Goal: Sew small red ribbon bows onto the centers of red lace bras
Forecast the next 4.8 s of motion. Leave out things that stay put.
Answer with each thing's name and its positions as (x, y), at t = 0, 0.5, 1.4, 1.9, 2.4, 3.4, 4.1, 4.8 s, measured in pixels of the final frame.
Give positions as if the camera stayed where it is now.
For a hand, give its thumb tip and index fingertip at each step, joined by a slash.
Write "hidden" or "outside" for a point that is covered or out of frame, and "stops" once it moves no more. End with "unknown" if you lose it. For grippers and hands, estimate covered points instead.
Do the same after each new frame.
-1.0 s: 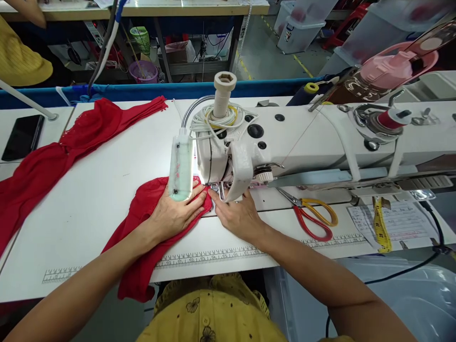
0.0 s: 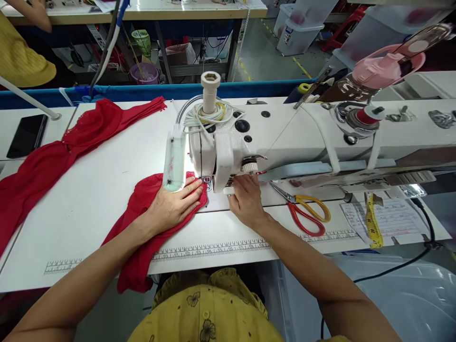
red lace bra: (151, 215) (150, 213) (142, 226) (139, 254) (186, 229) (185, 221) (187, 217) (186, 218)
left hand: (196, 201)/(203, 193) (193, 200)/(199, 195) (169, 204)/(172, 186) (171, 251)/(175, 248) (183, 235)/(184, 219) (194, 228)/(198, 209) (199, 231)/(201, 212) (189, 218)/(195, 210)
right hand: (229, 185)/(221, 187) (215, 198)/(204, 192) (218, 193)/(210, 191) (168, 301)/(167, 278) (261, 210)/(253, 200) (200, 219)/(195, 210) (205, 196)/(203, 201) (199, 212)/(196, 208)

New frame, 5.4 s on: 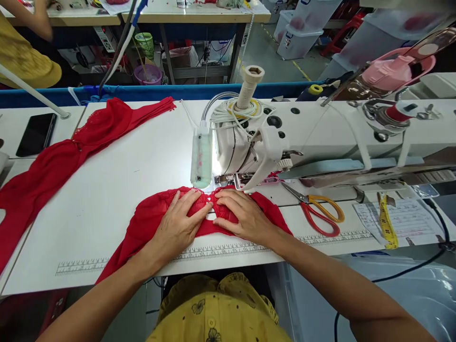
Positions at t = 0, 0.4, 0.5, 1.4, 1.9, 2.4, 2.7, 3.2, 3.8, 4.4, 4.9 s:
left hand: (199, 216)/(212, 205) (200, 216)/(210, 204) (199, 216)/(211, 204) (202, 217)/(212, 207) (200, 217)/(211, 206) (203, 217)/(207, 202) (201, 219)/(210, 205) (200, 218)/(208, 205) (198, 218)/(212, 205) (195, 225)/(211, 214) (208, 232)/(217, 216)
right hand: (215, 221)/(215, 205) (219, 215)/(214, 203) (218, 216)/(213, 203) (214, 216)/(210, 205) (214, 218)/(212, 200) (213, 224)/(213, 198) (215, 224)/(211, 201) (216, 222)/(214, 199) (216, 221)/(213, 198) (225, 207)/(217, 196) (215, 197)/(216, 201)

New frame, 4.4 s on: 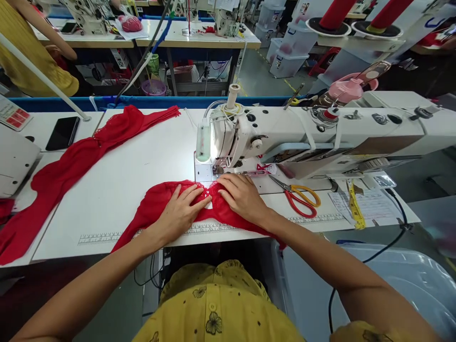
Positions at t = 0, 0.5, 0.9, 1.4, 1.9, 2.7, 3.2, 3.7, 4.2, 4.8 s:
left hand: (197, 206)/(210, 198) (208, 211)/(215, 199) (207, 211)/(215, 199) (207, 211)/(217, 199) (207, 212)/(216, 200) (207, 212)/(216, 201) (203, 200)/(209, 196) (202, 204)/(210, 193) stops
right hand: (222, 190)/(216, 182) (214, 184)/(215, 188) (218, 188)/(211, 187) (212, 190)/(214, 194) (211, 186)/(213, 191) (210, 185)/(213, 191) (210, 201)/(207, 192) (211, 205)/(210, 187) (211, 207)/(214, 188) (212, 205)/(212, 191)

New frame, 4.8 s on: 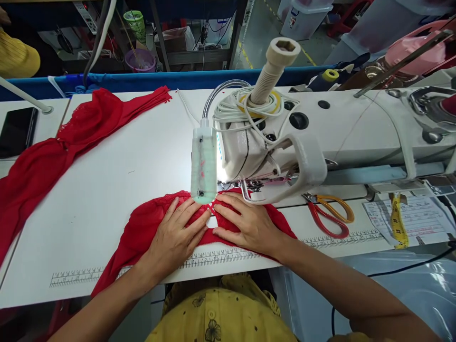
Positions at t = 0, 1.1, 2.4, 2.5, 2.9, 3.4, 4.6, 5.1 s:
red lace bra: (207, 215) (204, 219) (203, 218) (203, 218) (204, 218) (204, 219) (209, 227) (209, 233)
left hand: (201, 226)/(210, 213) (202, 229)/(207, 212) (200, 232)/(204, 208) (200, 231)/(203, 208) (200, 231)/(203, 208) (201, 232)/(204, 208) (192, 224)/(195, 208) (198, 217)/(194, 224)
right hand: (216, 229)/(214, 208) (216, 232)/(209, 214) (216, 239)/(212, 208) (216, 239)/(213, 208) (217, 239)/(213, 208) (217, 239)/(212, 208) (253, 221)/(247, 206) (245, 252)/(242, 247)

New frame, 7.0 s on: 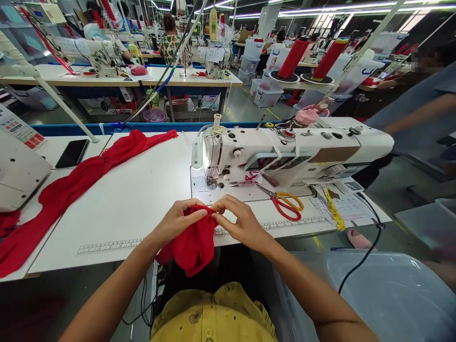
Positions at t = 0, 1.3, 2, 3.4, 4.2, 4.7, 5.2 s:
red lace bra: (192, 239) (194, 229) stops
small pink thread snips: (242, 183) (243, 182) (220, 204) (218, 203) (217, 203) (220, 200) (214, 197)
left hand: (208, 211)/(210, 215) (208, 201)/(203, 205) (208, 202)/(206, 203) (209, 203)/(206, 205) (209, 204)/(207, 206) (209, 204)/(208, 205) (210, 208)/(207, 210)
right hand: (215, 213)/(213, 215) (246, 182)/(242, 182) (219, 206)/(226, 214) (217, 204)/(222, 210) (217, 204)/(223, 210) (214, 204)/(223, 207) (211, 201)/(219, 204)

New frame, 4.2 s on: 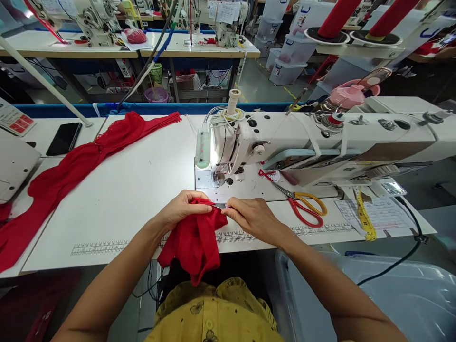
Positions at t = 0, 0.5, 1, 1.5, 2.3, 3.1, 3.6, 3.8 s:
red lace bra: (195, 237) (195, 237) (193, 240) (195, 239) (190, 250) (182, 262) (95, 197) (149, 185)
small pink thread snips: (224, 206) (228, 203) (222, 200) (239, 195) (251, 189) stops
left hand: (215, 209)/(212, 210) (215, 209)/(213, 209) (216, 214)/(213, 214) (215, 207)/(213, 211) (201, 213)/(200, 211) (191, 241)/(192, 241) (122, 166)/(118, 156) (182, 199)/(183, 201)
right hand: (224, 209)/(231, 214) (221, 209)/(231, 212) (218, 205)/(227, 209) (232, 199)/(236, 199) (207, 216)/(213, 220) (194, 236)/(199, 242) (128, 158)/(126, 159) (188, 192)/(187, 197)

